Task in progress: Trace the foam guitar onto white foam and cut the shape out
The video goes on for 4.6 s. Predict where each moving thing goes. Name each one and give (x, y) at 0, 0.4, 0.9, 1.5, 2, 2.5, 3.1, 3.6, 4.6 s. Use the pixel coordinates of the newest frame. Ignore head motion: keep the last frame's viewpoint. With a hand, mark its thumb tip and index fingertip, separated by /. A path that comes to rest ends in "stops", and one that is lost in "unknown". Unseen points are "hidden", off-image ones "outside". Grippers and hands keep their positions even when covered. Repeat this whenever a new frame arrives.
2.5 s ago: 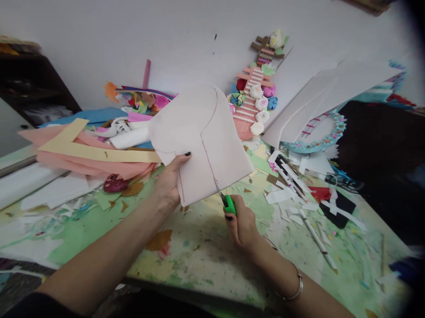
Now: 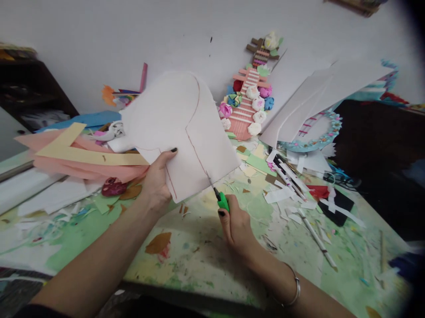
white foam sheet with traced guitar outline: (179, 134) (178, 129) (182, 136) (183, 139) (185, 138) (184, 139) (192, 145) (199, 150) (206, 156)
green utility knife: (222, 201) (222, 204) (221, 204) (219, 202) (221, 203) (222, 204) (222, 204) (224, 204) (220, 186)
left hand: (179, 154)/(178, 149) (181, 155)/(179, 150) (179, 154)/(182, 149) (179, 154)/(180, 149) (179, 156)/(180, 150) (180, 156)/(182, 151) (187, 161)/(188, 154) (191, 165)/(194, 158) (199, 172)/(201, 164)
right hand: (221, 209)/(218, 205) (221, 211)/(217, 207) (220, 213)/(217, 209) (219, 214)/(220, 193) (217, 213)/(221, 198) (218, 211)/(221, 196) (218, 210)/(220, 194) (221, 208)/(223, 191) (226, 205)/(222, 205)

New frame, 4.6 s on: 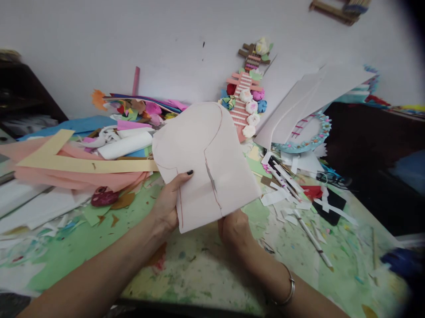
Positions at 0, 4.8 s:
white foam sheet with traced guitar outline: (201, 162) (186, 153)
green utility knife: (215, 192) (251, 181)
right hand: (222, 210)/(218, 210) (241, 185)/(244, 186)

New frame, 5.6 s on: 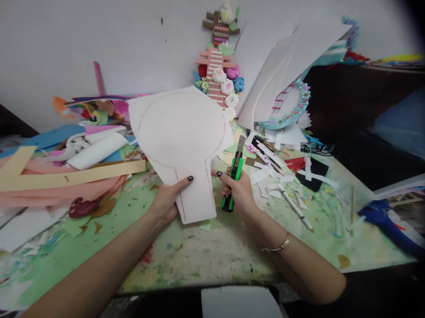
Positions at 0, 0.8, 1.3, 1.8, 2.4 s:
white foam sheet with traced guitar outline: (185, 146) (214, 157) (223, 151) (237, 141) (219, 143)
green utility knife: (234, 172) (249, 165) (258, 162) (272, 160) (268, 158)
white foam offcut: (240, 303) (257, 310) outside outside (81, 142)
left hand: (194, 178)/(188, 166) (198, 313)/(239, 317) unknown
right hand: (218, 173)/(230, 172) (232, 166)/(242, 166) (249, 153)/(245, 153) (264, 148)/(258, 148) (251, 161)/(262, 155)

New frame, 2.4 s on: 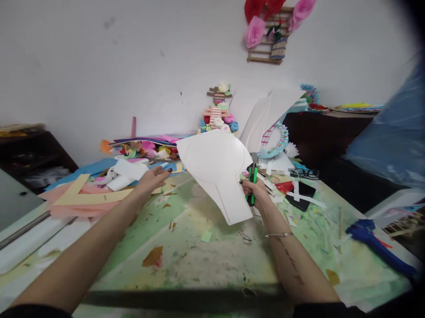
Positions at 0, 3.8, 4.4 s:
white foam sheet with traced guitar outline: (216, 170) (158, 200) (159, 200)
green utility knife: (252, 180) (224, 187) (222, 183)
left hand: (172, 172)/(166, 168) (196, 177)/(188, 175) (195, 175)/(184, 170)
right hand: (239, 182)/(249, 179) (241, 209)/(227, 187) (239, 202)/(227, 184)

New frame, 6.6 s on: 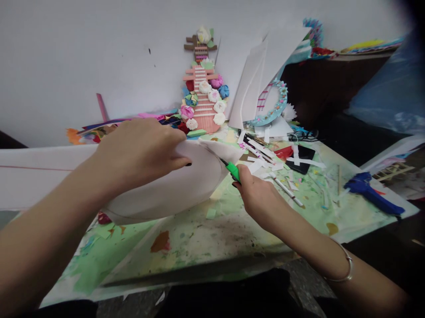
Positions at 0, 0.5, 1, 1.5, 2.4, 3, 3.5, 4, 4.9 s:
white foam sheet with traced guitar outline: (151, 191) (153, 190) (154, 189) (151, 190) (148, 190) (149, 189) (147, 190) (141, 188) (127, 198)
green utility knife: (233, 170) (234, 172) (235, 174) (233, 172) (230, 169) (231, 172) (233, 178) (228, 189) (204, 175)
left hand: (185, 157)/(166, 153) (186, 158)/(167, 154) (187, 160)/(169, 153) (183, 157)/(167, 153) (183, 154)/(165, 148) (183, 154)/(163, 149) (184, 155)/(163, 149) (166, 151)/(152, 142) (166, 163)/(171, 155)
right hand: (242, 187)/(234, 176) (239, 186)/(236, 180) (237, 186)/(236, 180) (235, 184)/(235, 181) (232, 180)/(234, 178) (233, 184)/(234, 181) (234, 188)/(235, 183) (232, 200)/(232, 197) (213, 191)/(206, 170)

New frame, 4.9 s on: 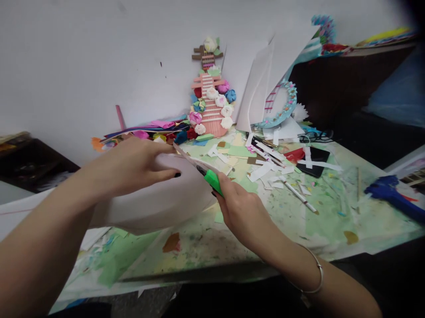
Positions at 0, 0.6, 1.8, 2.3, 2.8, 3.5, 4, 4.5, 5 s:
white foam sheet with traced guitar outline: (143, 201) (145, 202) (151, 201) (154, 200) stops
green utility knife: (212, 179) (225, 187) (218, 178) (227, 186) (233, 190) (234, 191) (235, 191) stops
left hand: (176, 169)/(181, 161) (174, 169)/(170, 162) (182, 172)/(181, 164) unknown
right hand: (220, 196)/(214, 174) (227, 201)/(226, 184) (234, 197)/(222, 179) (243, 206)/(232, 185) (245, 208)/(237, 193) (236, 204)/(236, 199) (238, 205)/(237, 197) (238, 207)/(237, 201) (239, 208)/(238, 202)

